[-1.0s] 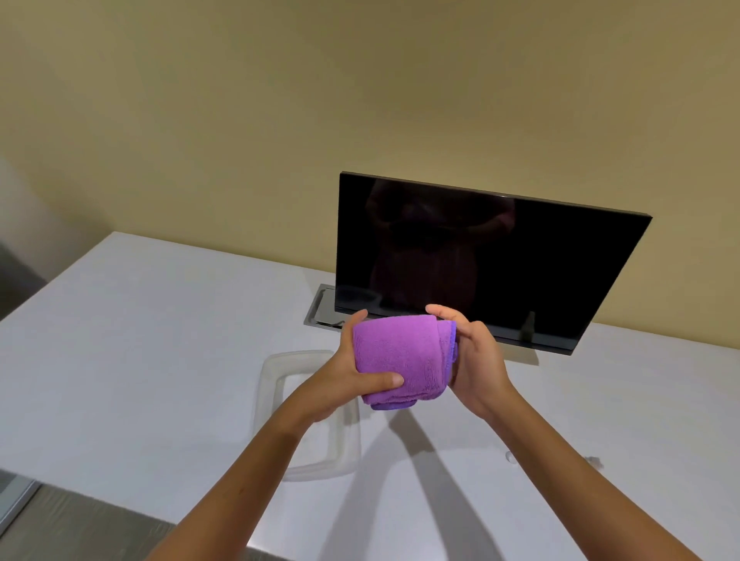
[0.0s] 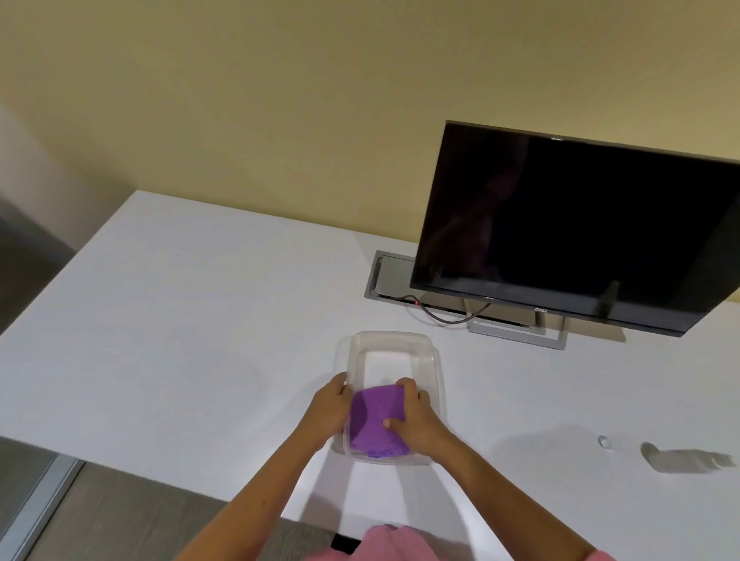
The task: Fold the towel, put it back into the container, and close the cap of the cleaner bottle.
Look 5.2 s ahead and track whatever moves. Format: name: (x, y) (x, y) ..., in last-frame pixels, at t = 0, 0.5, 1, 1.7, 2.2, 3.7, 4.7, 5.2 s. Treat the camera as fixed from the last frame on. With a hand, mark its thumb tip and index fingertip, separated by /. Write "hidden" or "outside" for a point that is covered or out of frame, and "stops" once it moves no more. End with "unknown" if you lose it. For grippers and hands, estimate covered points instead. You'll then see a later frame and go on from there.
purple folded towel: (378, 421) (397, 419) (400, 419) stops
small white spray bottle: (687, 460) (687, 460) (687, 460) (687, 460) (687, 460) (688, 465) (640, 496) (676, 501)
small clear bottle cap: (605, 442) (605, 442) (605, 442) (605, 442) (610, 454) (505, 456) (586, 469) (626, 470)
left hand: (345, 385)/(356, 379) (363, 377)/(376, 378) (367, 378)/(367, 363) (456, 423)/(452, 400) (458, 437)/(452, 409) (511, 461)/(507, 450) (592, 468)/(604, 465) (633, 479)/(659, 480)
right hand: (386, 419)/(394, 386) (377, 430)/(410, 389) (400, 414)/(421, 383) (616, 463)/(597, 427) (619, 475)/(601, 463) (678, 472)/(690, 454) (645, 516)/(630, 478) (679, 524)/(666, 500)

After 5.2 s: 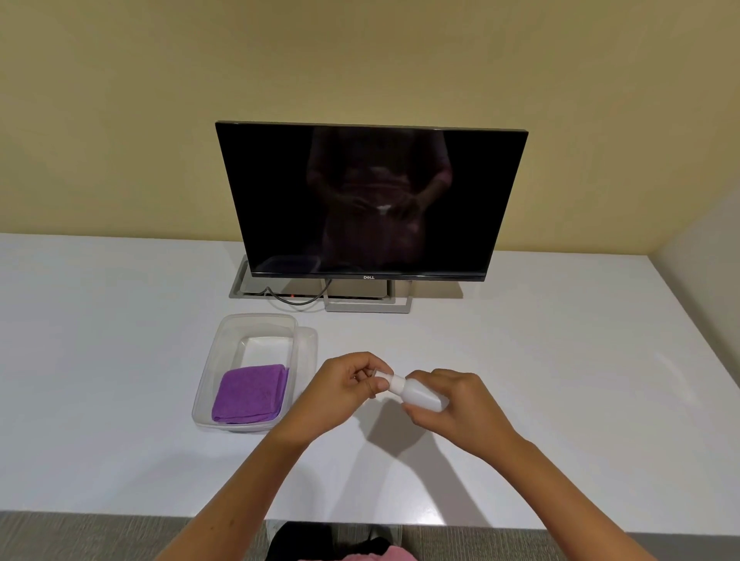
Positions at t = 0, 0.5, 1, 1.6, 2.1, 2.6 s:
small white spray bottle: (417, 393) (409, 379) (345, 358) (258, 317) (241, 335) (242, 335)
small clear bottle cap: (380, 377) (373, 363) (312, 321) (260, 303) (243, 324) (241, 324)
left hand: (384, 383)/(394, 376) (373, 367)/(385, 362) (315, 324)/(320, 325) (205, 357)/(201, 337) (205, 362)/(217, 351) (210, 360)/(212, 349)
right hand: (409, 407)/(404, 392) (393, 392)/(387, 386) (316, 352)/(318, 359) (238, 328)/(250, 316) (231, 344)/(234, 331) (244, 347)/(251, 327)

